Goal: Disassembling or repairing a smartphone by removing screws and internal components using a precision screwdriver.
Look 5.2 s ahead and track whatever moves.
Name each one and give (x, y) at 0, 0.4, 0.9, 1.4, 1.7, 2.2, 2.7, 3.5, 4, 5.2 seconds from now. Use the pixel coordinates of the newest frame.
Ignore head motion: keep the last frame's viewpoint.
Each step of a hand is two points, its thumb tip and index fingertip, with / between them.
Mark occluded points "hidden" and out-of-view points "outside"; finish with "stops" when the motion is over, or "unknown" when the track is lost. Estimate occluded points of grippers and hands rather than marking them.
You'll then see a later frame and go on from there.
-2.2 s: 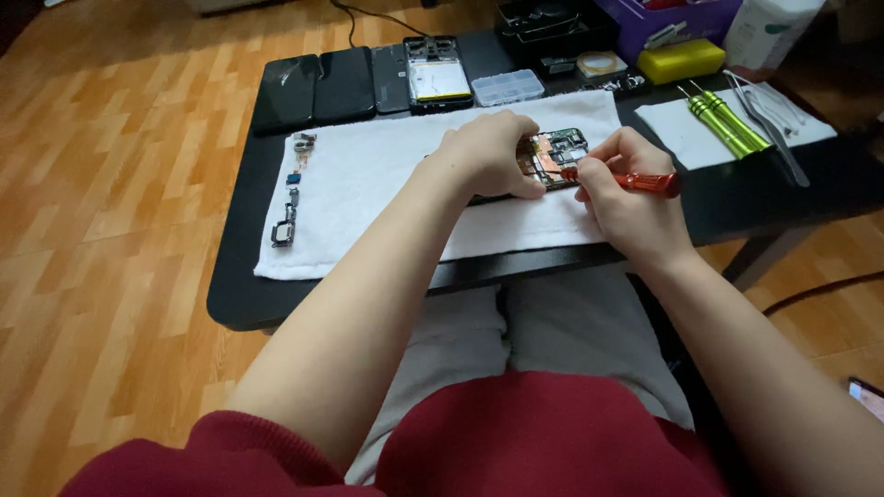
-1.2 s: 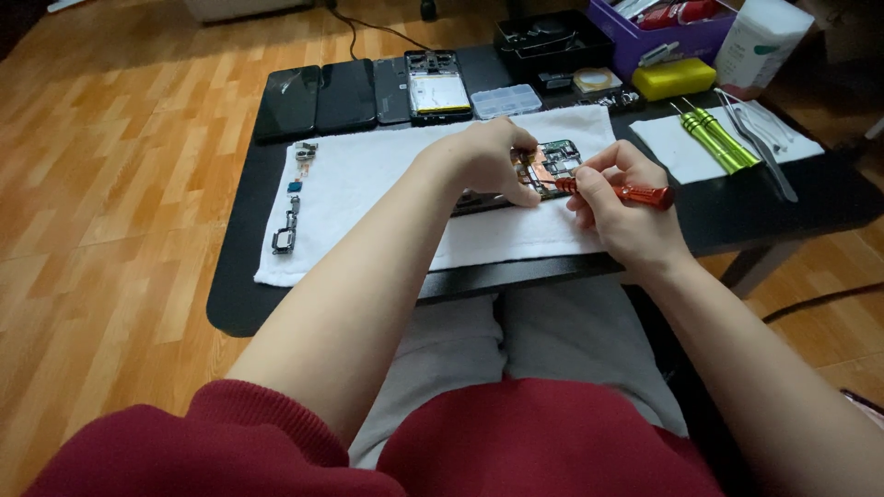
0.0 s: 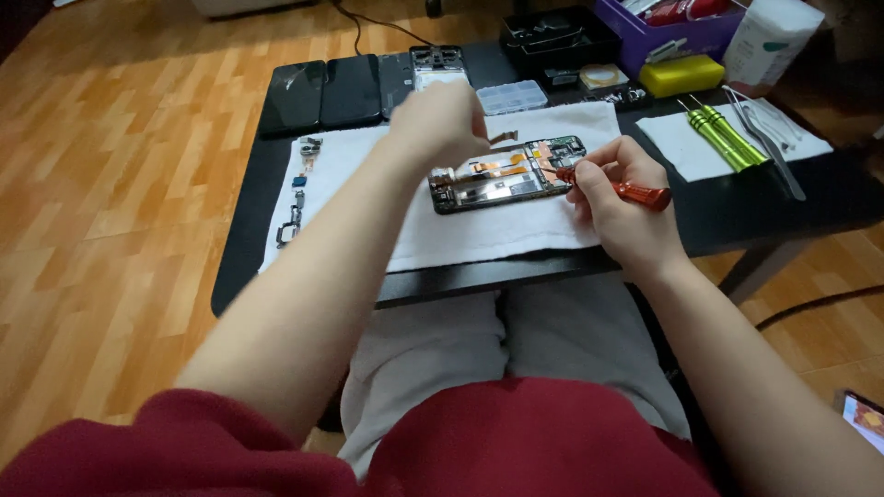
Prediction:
red precision screwdriver: (617, 188) (616, 191) (612, 195) (613, 194) (613, 193) (611, 194) (610, 193) (609, 194) (606, 195) (567, 151)
plain orange flex cable: (483, 142) (381, 122) (388, 134) (373, 137) stops
left hand: (483, 148)/(481, 151) (380, 118)/(385, 123) (392, 131)/(391, 134) (451, 122)/(433, 125) (450, 127)/(421, 111) (451, 136)/(413, 111) (454, 138)/(417, 131) (452, 136)/(420, 128) (448, 133)/(420, 130) (431, 137)/(416, 115)
right hand: (580, 161)/(579, 172) (577, 167)/(577, 174) (574, 171)/(573, 180) (576, 168)/(567, 172) (576, 170)/(566, 171) (575, 170)/(565, 173) (571, 168)/(562, 172) (571, 171)/(563, 173) (569, 172)/(561, 174) (511, 148)/(523, 148)

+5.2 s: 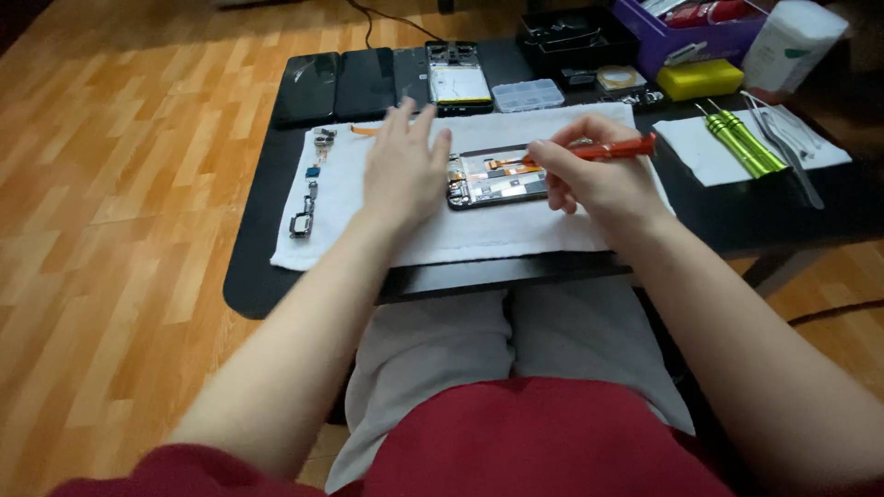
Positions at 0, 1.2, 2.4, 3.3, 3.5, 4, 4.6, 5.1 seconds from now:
red precision screwdriver: (587, 152) (520, 188) (503, 218) (536, 218) (547, 216) (564, 215) (571, 213) (629, 130)
left hand: (448, 133)/(432, 110) (431, 154)/(434, 144) (457, 156)/(451, 182) (450, 158)/(453, 182) (451, 158)/(452, 181) (449, 158)/(451, 181) (447, 158)/(451, 180) (461, 138)/(459, 142)
right hand: (530, 147)/(541, 147) (479, 171)/(484, 177) (472, 204)/(484, 199) (522, 198)/(525, 190) (532, 196)/(535, 187) (551, 195)/(555, 186) (558, 195)/(560, 187) (607, 112)/(589, 142)

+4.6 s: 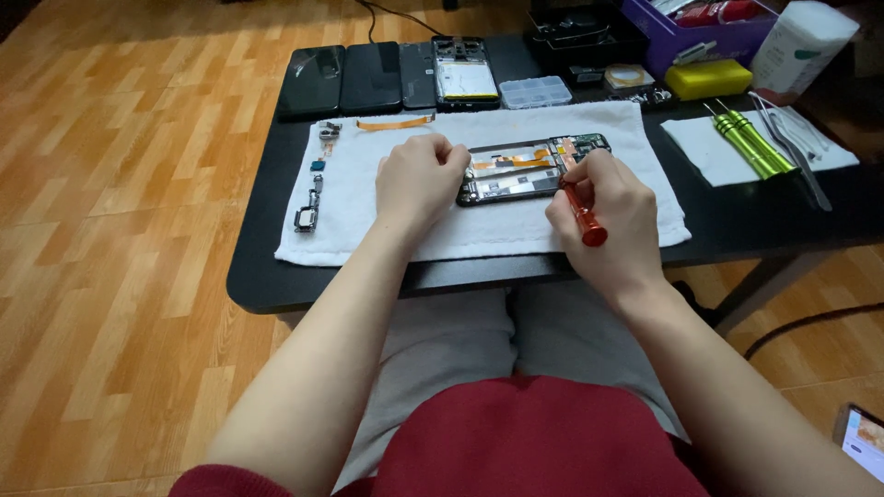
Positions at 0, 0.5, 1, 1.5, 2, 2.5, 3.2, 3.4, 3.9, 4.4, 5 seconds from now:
red precision screwdriver: (580, 211) (641, 128) (653, 151) (646, 157) (638, 166) (637, 166) (644, 159) (647, 154) stops
left hand: (455, 154)/(459, 176) (470, 134)/(467, 138) (532, 169)/(547, 147) (539, 158)/(548, 145) (541, 159)/(546, 147) (540, 158)/(545, 149) (539, 158)/(545, 149) (541, 159)/(545, 149) (540, 145)/(541, 135) (511, 180)/(507, 170) (512, 179)/(507, 175)
right hand: (567, 193)/(569, 185) (619, 110)/(600, 140) (602, 131)/(605, 146) (600, 142)/(599, 155) (591, 143)/(591, 161) (594, 143)/(591, 161) (595, 138)/(592, 148) (595, 134)/(592, 143) (610, 124)/(608, 130) (614, 132)/(610, 135) (608, 137)/(606, 139)

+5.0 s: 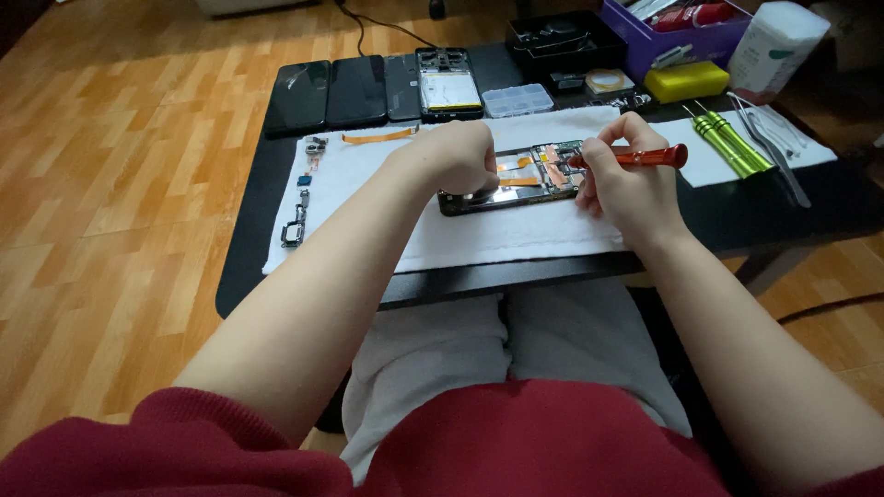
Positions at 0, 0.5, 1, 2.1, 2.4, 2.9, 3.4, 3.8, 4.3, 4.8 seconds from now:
orange flex cable with black band: (503, 182) (492, 137) (390, 146) (384, 141) (380, 143) (379, 144) (382, 151) stops
left hand: (495, 185)/(491, 182) (480, 145)/(476, 142) (388, 139)/(383, 145) (378, 140)/(380, 139) (374, 134)/(378, 127) (340, 160)/(331, 150) (338, 149)/(335, 152) (340, 130)/(329, 138) (346, 155)/(347, 145) (353, 142)/(351, 143)

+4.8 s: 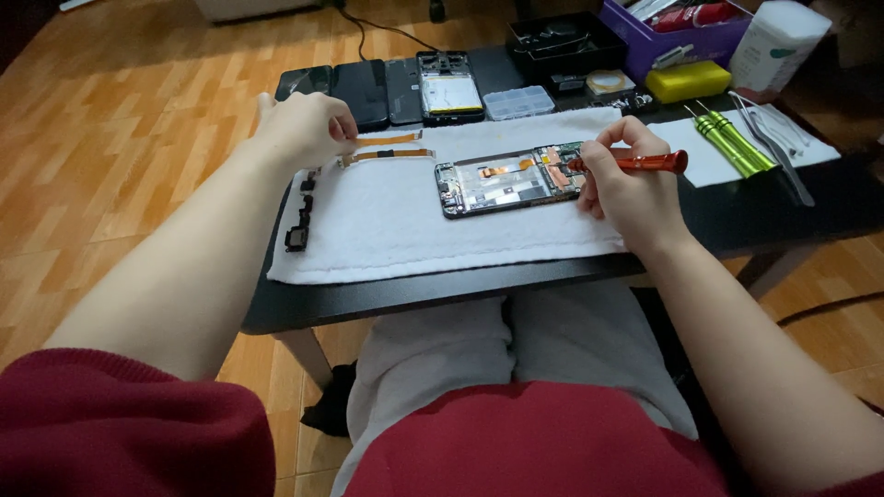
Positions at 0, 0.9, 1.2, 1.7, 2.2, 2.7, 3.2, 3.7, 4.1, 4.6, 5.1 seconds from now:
red precision screwdriver: (628, 163) (630, 162) (629, 162) (628, 162) (630, 163) (610, 172) (600, 173) (606, 168) (606, 171) (602, 171) (586, 172)
left hand: (355, 145)/(353, 147) (369, 159)/(341, 158) (348, 168)/(342, 160) (339, 133)/(336, 155) (342, 127)/(334, 140) (499, 155)/(500, 140) (543, 175)/(514, 151) (544, 180)/(514, 152) (545, 178)/(513, 152) (545, 178)/(515, 151) (529, 176)/(509, 152)
right hand: (583, 142)/(592, 155) (584, 141)/(591, 154) (583, 147)/(582, 151) (584, 142)/(593, 155) (584, 139)/(594, 150) (567, 156)/(575, 158) (563, 159)/(568, 159) (564, 154)/(566, 156) (568, 150)/(571, 156) (564, 152)/(565, 157) (550, 155)/(560, 155)

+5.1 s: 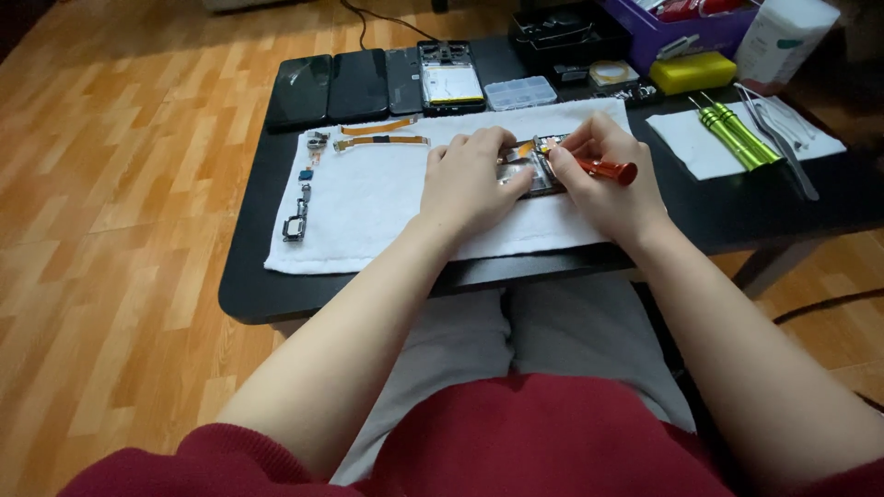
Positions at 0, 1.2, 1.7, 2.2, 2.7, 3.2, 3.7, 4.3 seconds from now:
red precision screwdriver: (590, 166) (553, 176) (554, 175) (556, 173) (567, 170) (662, 135) (688, 133) (715, 142)
smartphone midframe with circuit board: (514, 170) (515, 172) (517, 169) (521, 163) (525, 161) (559, 141) (569, 140) (588, 159)
left hand: (532, 170)/(512, 145) (488, 182)/(485, 134) (519, 202)/(488, 100) (515, 198)/(510, 82) (524, 191)/(526, 76) (556, 165)/(534, 47) (563, 169)/(543, 45) (489, 180)/(486, 123)
right hand: (554, 148)/(564, 148) (530, 169)/(510, 155) (534, 175)/(516, 164) (537, 173)/(519, 161) (552, 166)/(534, 152) (648, 104)/(632, 109) (656, 127)/(678, 114) (687, 144)/(706, 121)

